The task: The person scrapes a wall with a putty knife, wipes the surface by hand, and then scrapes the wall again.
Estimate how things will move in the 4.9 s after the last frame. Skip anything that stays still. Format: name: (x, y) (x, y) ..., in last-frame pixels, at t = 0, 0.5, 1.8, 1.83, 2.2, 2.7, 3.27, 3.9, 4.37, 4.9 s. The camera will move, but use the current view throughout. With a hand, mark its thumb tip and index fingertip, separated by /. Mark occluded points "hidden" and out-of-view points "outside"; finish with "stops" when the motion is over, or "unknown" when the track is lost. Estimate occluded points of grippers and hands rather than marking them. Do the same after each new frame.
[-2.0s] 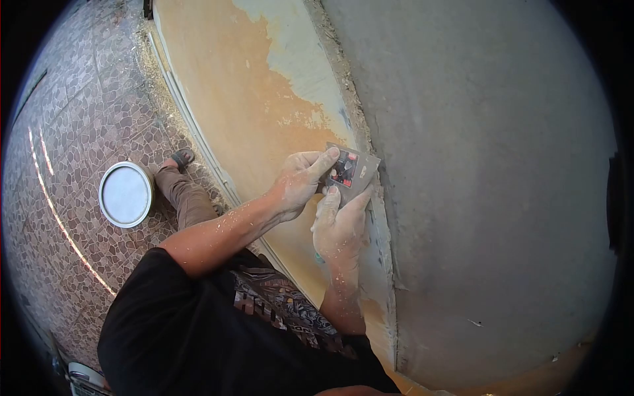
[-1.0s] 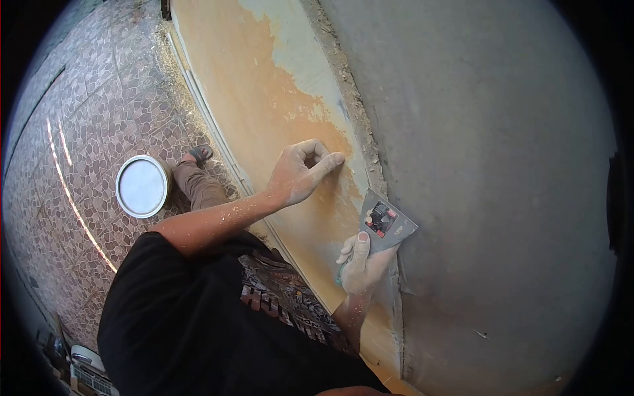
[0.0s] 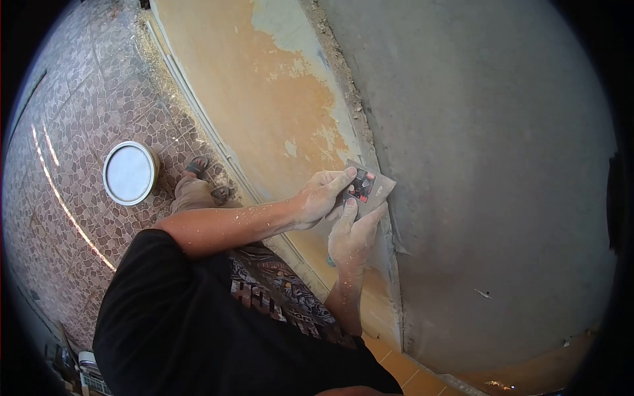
putty knife with teal handle: (358, 196) (355, 198) (358, 196) (358, 191) (352, 184) (349, 188) (343, 166) (343, 177) (342, 178) (339, 163)
left hand: (352, 169)/(364, 190) (347, 169)/(362, 187) (352, 166)/(364, 185) (353, 166)/(365, 184) (345, 159)/(359, 176) (346, 161)/(362, 177) (340, 143)/(356, 162) (340, 150)/(354, 169) (339, 153)/(351, 172) (336, 138)/(351, 158)
right hand: (351, 204)/(374, 194) (349, 205)/(374, 195) (349, 198)/(371, 192) (349, 198)/(370, 193) (344, 193)/(368, 184) (344, 195)/(369, 188) (340, 178)/(365, 170) (338, 185)/(365, 178) (334, 181)/(362, 174) (331, 175)/(359, 172)

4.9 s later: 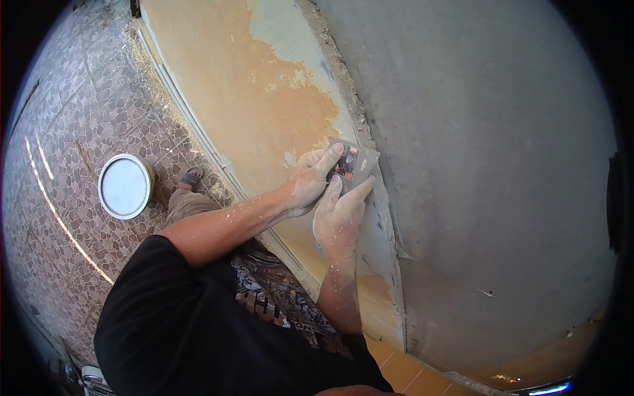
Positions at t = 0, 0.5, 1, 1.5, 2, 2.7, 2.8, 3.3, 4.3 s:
putty knife with teal handle: (343, 174) (348, 190) (345, 184) (343, 174) (343, 187) (339, 179) (339, 179) (333, 183) (344, 186)
left hand: (339, 150)/(355, 169) (344, 162)/(355, 183) (343, 160)/(358, 179) (338, 147)/(355, 166) (344, 165)/(355, 186) (338, 156)/(350, 175) (338, 155)/(348, 174) (338, 162)/(341, 175) (338, 159)/(350, 176)

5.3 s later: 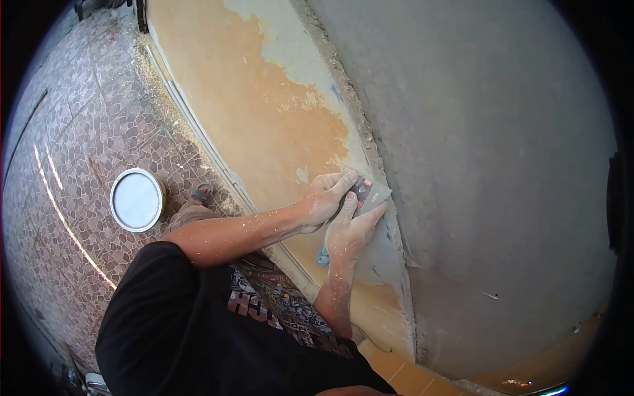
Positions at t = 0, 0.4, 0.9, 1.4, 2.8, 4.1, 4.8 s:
putty knife with teal handle: (356, 198) (356, 194) (354, 192) (352, 193) (349, 188) (345, 189) (342, 190)
left hand: (354, 174)/(364, 190) (353, 168)/(365, 184) (351, 165)/(363, 182) (349, 168)/(359, 184) (347, 165)/(359, 181) (342, 162)/(352, 179) (342, 164)/(346, 182)
right hand: (353, 194)/(378, 194) (353, 190)/(379, 190) (351, 188)/(378, 189) (347, 187)/(376, 189) (348, 187)/(373, 187) (342, 182)/(367, 180) (341, 186)/(362, 184)

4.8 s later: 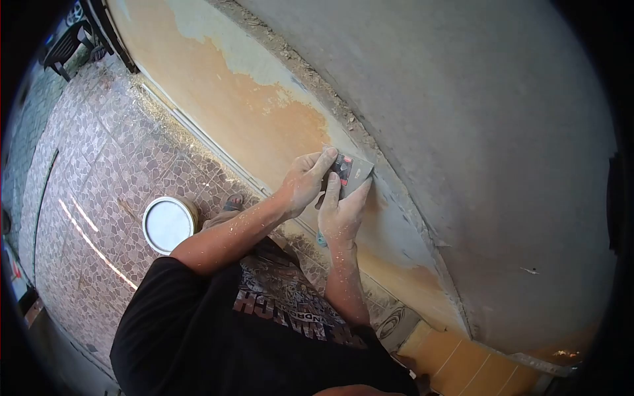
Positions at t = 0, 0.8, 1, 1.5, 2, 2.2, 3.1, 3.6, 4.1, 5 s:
putty knife with teal handle: (341, 179) (359, 247) (353, 245) (346, 256) (337, 261) (331, 257) (151, 179) (100, 265) (355, 274) (346, 245)
left hand: (334, 153)/(344, 170) (306, 231)/(317, 210) (314, 221)/(319, 197) (338, 213)/(343, 175) (325, 242)/(326, 238) (319, 237)/(319, 236) (127, 193)/(133, 168) (107, 263)/(95, 237) (327, 264)/(325, 262) (308, 174)/(310, 163)
right hand: (338, 176)/(363, 168) (354, 240)/(366, 235) (349, 239)/(361, 235) (338, 254)/(351, 246) (326, 261)/(344, 247) (322, 258)/(340, 244) (168, 211)/(165, 172) (134, 292)/(114, 260) (344, 280)/(348, 265) (378, 252)/(341, 243)

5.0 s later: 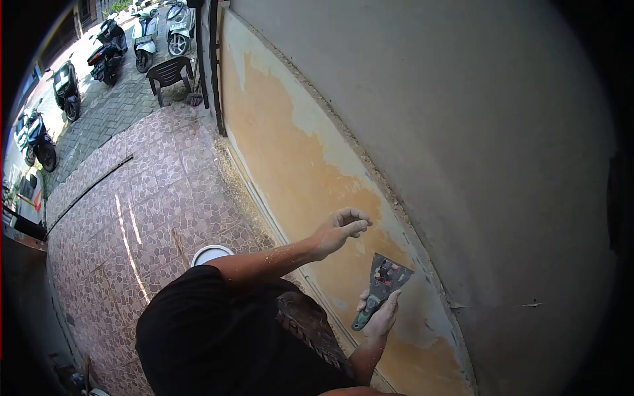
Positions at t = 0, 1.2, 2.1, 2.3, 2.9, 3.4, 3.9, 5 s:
putty knife with teal handle: (380, 286) (351, 182) (291, 103) (296, 104) (290, 99) stops
left hand: (366, 225)/(367, 222) (310, 108)/(294, 87) (290, 95)/(295, 101) (293, 96)/(297, 101) (289, 92)/(293, 96) (291, 97)/(296, 102) stops
right hand: (404, 291)/(377, 285) (371, 182)/(348, 180) (296, 92)/(285, 110) (306, 98)/(291, 114) (299, 90)/(287, 106) stops

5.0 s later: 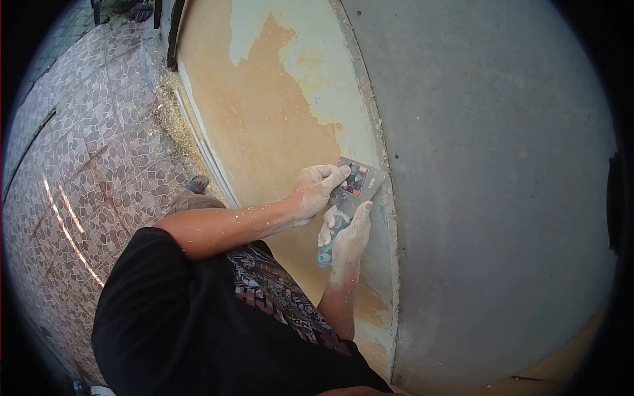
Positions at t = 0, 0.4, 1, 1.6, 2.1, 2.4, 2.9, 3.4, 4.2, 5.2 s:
putty knife with teal handle: (348, 200) (350, 205) (348, 220) (352, 233) (348, 236) (349, 241) (349, 227) (348, 232) stops
left hand: (347, 171)/(347, 188) (352, 179)/(349, 195) (349, 189)/(349, 203) (353, 205)/(353, 218) (351, 209)/(347, 224) (352, 214)/(350, 228) (353, 206)/(353, 219) (348, 204)/(348, 218) stops
right hand: (372, 203)/(338, 203) (373, 212)/(339, 212) (372, 220)/(338, 219) (374, 233)/(343, 231) (371, 240)/(339, 241) (370, 246)/(340, 247) (369, 234)/(336, 234) (368, 233)/(337, 238) (367, 234)/(335, 238) (363, 236)/(332, 241)

